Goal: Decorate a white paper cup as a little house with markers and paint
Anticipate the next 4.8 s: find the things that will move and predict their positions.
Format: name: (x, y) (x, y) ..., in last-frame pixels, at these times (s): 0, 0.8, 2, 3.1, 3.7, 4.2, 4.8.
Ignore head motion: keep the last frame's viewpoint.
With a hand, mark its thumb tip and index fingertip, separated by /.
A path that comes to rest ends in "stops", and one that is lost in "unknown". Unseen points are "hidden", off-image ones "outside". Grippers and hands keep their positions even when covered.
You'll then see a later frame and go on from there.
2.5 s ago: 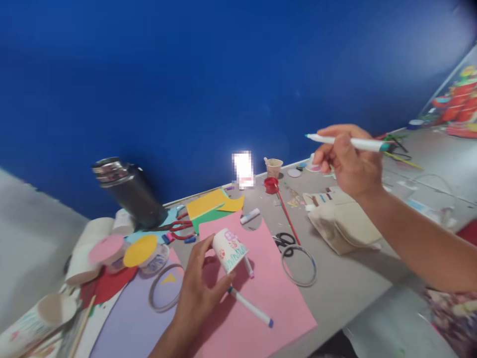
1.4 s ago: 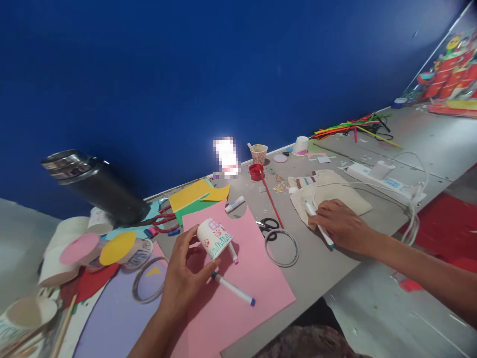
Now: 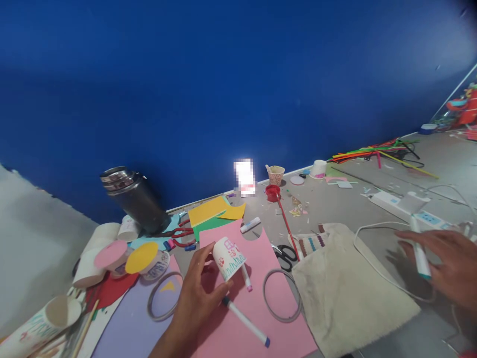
white paper cup with house drawings: (229, 258) (220, 257) (221, 264) (215, 258) (215, 243) (220, 252) (221, 255)
white marker with teal-green end: (420, 251) (254, 230) (251, 226) (248, 218) (262, 215) (254, 234) (251, 242)
left hand: (226, 277)/(217, 245) (218, 275)/(204, 245) (217, 276)/(206, 252) (213, 268)/(197, 250) (216, 263)/(202, 237) (215, 277)/(209, 241) (218, 274)/(212, 241)
right hand: (398, 239)/(386, 230) (241, 232)/(233, 231) (241, 225)/(240, 229) (236, 212)/(242, 225) (251, 210)/(256, 221) (243, 237)/(246, 240) (239, 247)/(240, 248)

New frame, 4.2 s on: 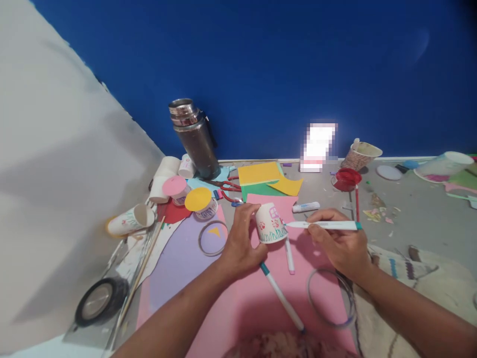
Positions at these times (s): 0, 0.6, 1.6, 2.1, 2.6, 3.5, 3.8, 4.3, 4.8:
white paper cup with house drawings: (271, 224) (272, 228) (273, 230) stops
white marker with teal-green end: (325, 226) (322, 235) (317, 235) (321, 234) (320, 237) (323, 235) (320, 240) stops
left hand: (260, 243)/(262, 209) (263, 243)/(267, 211) (263, 247)/(270, 214) (264, 247)/(270, 215) (263, 246)/(270, 215) (266, 246)/(269, 216) (269, 247)/(271, 217) (272, 249)/(273, 218) (273, 249)/(272, 219)
right hand: (308, 223)/(308, 226) (302, 233)/(302, 233) (300, 234)/(301, 235) (303, 231)/(303, 234) (302, 233)/(301, 236) (304, 232)/(303, 236) (301, 237)/(301, 238) (299, 237)/(299, 239) (299, 237)/(299, 242)

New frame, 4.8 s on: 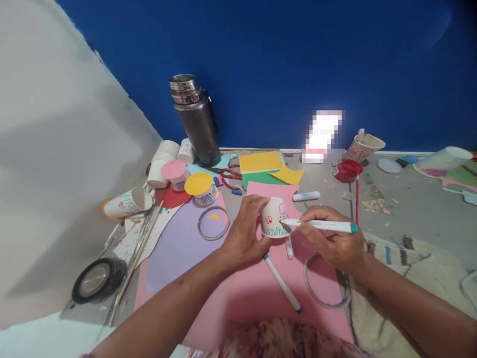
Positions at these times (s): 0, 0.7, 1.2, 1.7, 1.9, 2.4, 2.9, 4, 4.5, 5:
white marker with teal-green end: (320, 225) (328, 219) (328, 219) (329, 219) (329, 219) (328, 219) (333, 217) (335, 214) (333, 217) (333, 219)
right hand: (301, 221)/(300, 225) (309, 215)/(308, 220) (310, 216)/(309, 222) (311, 215)/(310, 220) (312, 214)/(310, 220) (310, 215)/(309, 220) (313, 212)/(312, 218) (316, 211)/(316, 216) (315, 213)/(315, 220) (313, 217)/(314, 225)

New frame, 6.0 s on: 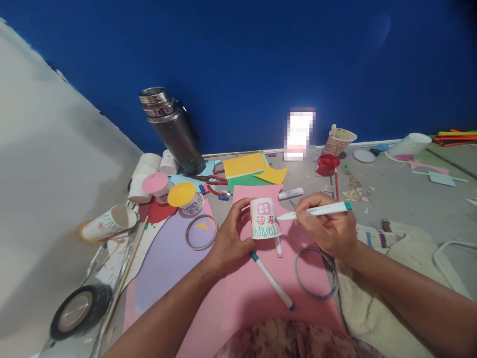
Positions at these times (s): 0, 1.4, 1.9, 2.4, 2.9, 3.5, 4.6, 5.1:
white marker with teal-green end: (315, 212) (314, 212) (311, 214) (315, 212) (313, 213) (316, 210) (315, 211) (323, 201)
left hand: (255, 242)/(255, 202) (260, 241)/(258, 204) (260, 242)/(259, 204) (260, 241)/(258, 204) (261, 242)/(258, 204) (262, 243)/(260, 205) stops
right hand: (298, 212)/(299, 218) (297, 212)/(298, 218) (295, 212)/(296, 219) (298, 211)/(299, 217) (296, 213)/(298, 219) (298, 210)/(300, 216) (296, 211)/(298, 217) (306, 198)/(298, 199)

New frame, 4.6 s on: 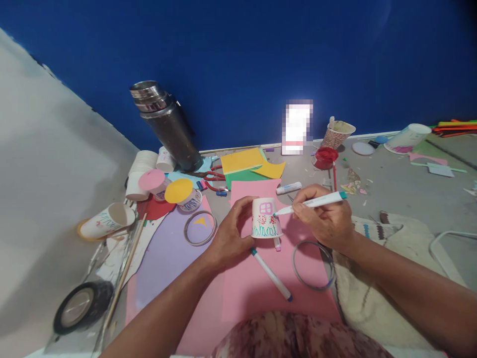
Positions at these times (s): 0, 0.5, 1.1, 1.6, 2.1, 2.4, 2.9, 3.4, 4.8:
white marker with teal-green end: (312, 204) (319, 193) (283, 208) (287, 197) (307, 204) (305, 207) (304, 205) stops
left hand: (262, 239)/(258, 201) (262, 240)/(256, 200) (274, 248)/(260, 202) (269, 238)/(254, 198) (259, 234)/(252, 197) (264, 235)/(254, 198) (266, 236)/(255, 200) (265, 237)/(255, 199) (269, 240)/(261, 202)
right hand: (292, 205)/(295, 211) (302, 191)/(295, 193) (274, 249)/(264, 203) (277, 229)/(273, 189) (291, 206)/(287, 210) (289, 209)/(286, 213) (290, 208)/(287, 214) (292, 205)/(290, 213) (291, 203)/(289, 213)

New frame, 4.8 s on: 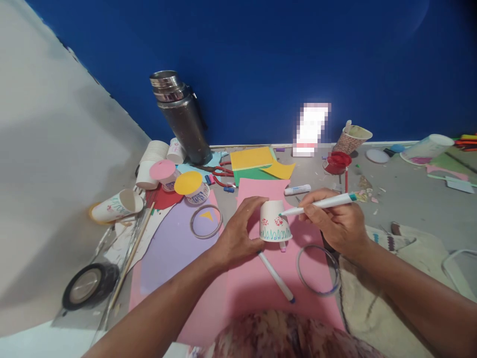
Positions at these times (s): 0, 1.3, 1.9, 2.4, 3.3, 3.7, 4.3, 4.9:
right hand: (305, 204)/(301, 214) (303, 211)/(299, 218) (301, 213)/(298, 221) (305, 211)/(301, 219) (303, 209)/(301, 217) (307, 207)/(304, 219) stops

